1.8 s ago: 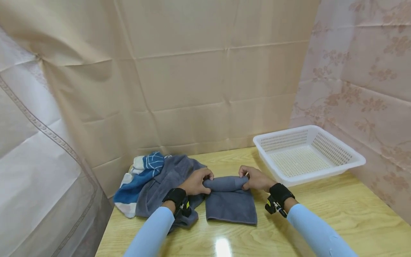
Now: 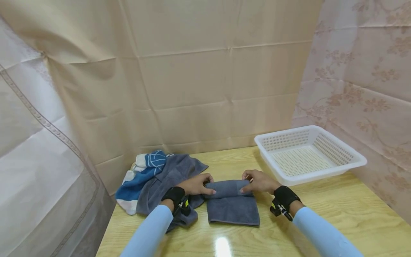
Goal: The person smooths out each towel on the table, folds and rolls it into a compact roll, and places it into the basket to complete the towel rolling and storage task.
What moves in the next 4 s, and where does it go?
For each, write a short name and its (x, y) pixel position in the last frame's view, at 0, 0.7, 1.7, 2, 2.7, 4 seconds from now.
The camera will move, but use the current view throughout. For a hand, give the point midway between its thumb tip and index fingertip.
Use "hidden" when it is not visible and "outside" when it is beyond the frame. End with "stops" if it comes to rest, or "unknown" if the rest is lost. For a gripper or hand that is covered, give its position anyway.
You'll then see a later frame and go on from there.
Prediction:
gray towel: (232, 201) (231, 195) (230, 194) (229, 194) (230, 194) (225, 186)

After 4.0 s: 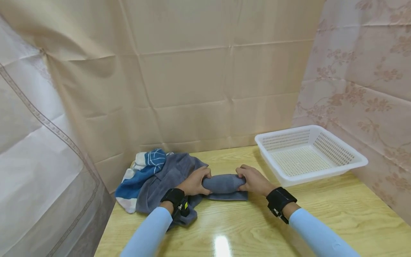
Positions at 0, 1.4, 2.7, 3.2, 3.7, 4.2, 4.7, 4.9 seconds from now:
gray towel: (225, 186) (224, 190) (223, 192) (224, 188) (230, 177) (245, 164) (265, 153) (269, 151)
left hand: (211, 186) (214, 186) (214, 192) (214, 186) (214, 184) (235, 183) (271, 174) (278, 176)
right hand: (240, 184) (238, 187) (235, 193) (233, 190) (239, 181) (255, 170) (274, 161) (279, 157)

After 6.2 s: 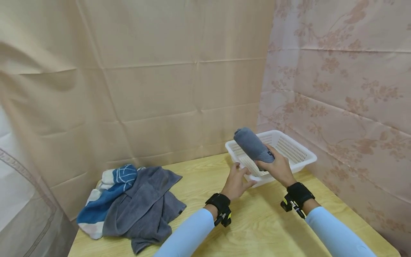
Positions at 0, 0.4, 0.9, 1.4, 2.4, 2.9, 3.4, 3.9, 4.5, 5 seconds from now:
gray towel: (253, 146) (252, 146) (252, 147) (252, 148) (247, 153) (246, 154) (245, 156) stops
right hand: (260, 152) (259, 152) (259, 153) (259, 154) (256, 159) (254, 159) (254, 162) (254, 167) (255, 172) (252, 169)

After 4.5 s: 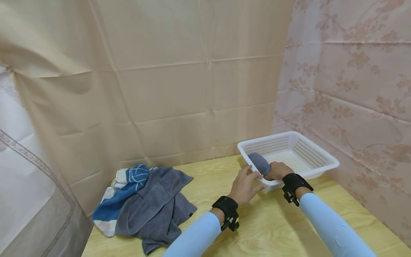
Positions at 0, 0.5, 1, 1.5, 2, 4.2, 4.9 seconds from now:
gray towel: (157, 206) (157, 206) (157, 206) (157, 206) (158, 208) (188, 210) (197, 206)
left hand: (264, 182) (265, 182) (246, 177) (180, 178) (168, 190) (155, 187) (177, 190)
right hand: (269, 176) (265, 172) (267, 158) (219, 174) (172, 214) (221, 200) (212, 188)

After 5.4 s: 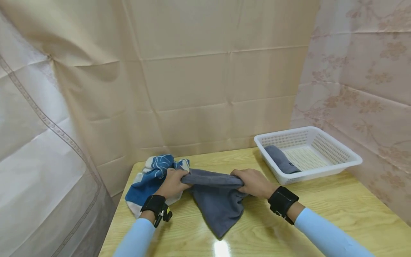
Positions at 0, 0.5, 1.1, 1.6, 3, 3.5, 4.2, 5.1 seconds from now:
gray towel: (216, 193) (223, 205) (227, 207) (227, 207) (211, 205) (208, 203) (232, 194) (214, 209)
left hand: (191, 183) (195, 190) (193, 193) (191, 189) (149, 170) (155, 173) (196, 160) (199, 183)
right hand: (234, 182) (238, 198) (250, 197) (243, 193) (242, 189) (238, 188) (206, 196) (234, 192)

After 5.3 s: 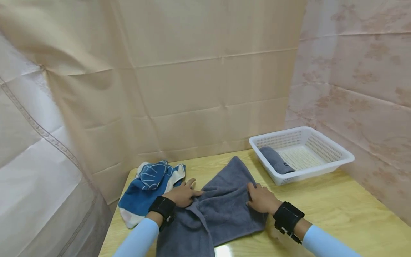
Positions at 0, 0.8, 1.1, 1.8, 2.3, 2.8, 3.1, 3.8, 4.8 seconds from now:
gray towel: (213, 211) (214, 209) (213, 210) (209, 202) (230, 202) (229, 204) (226, 207) (225, 205) (226, 199)
left hand: (199, 195) (190, 191) (187, 181) (177, 168) (206, 164) (200, 187) (195, 193) (193, 189) (183, 175)
right hand: (247, 197) (258, 196) (237, 196) (207, 207) (259, 177) (264, 190) (232, 188) (227, 177) (220, 237)

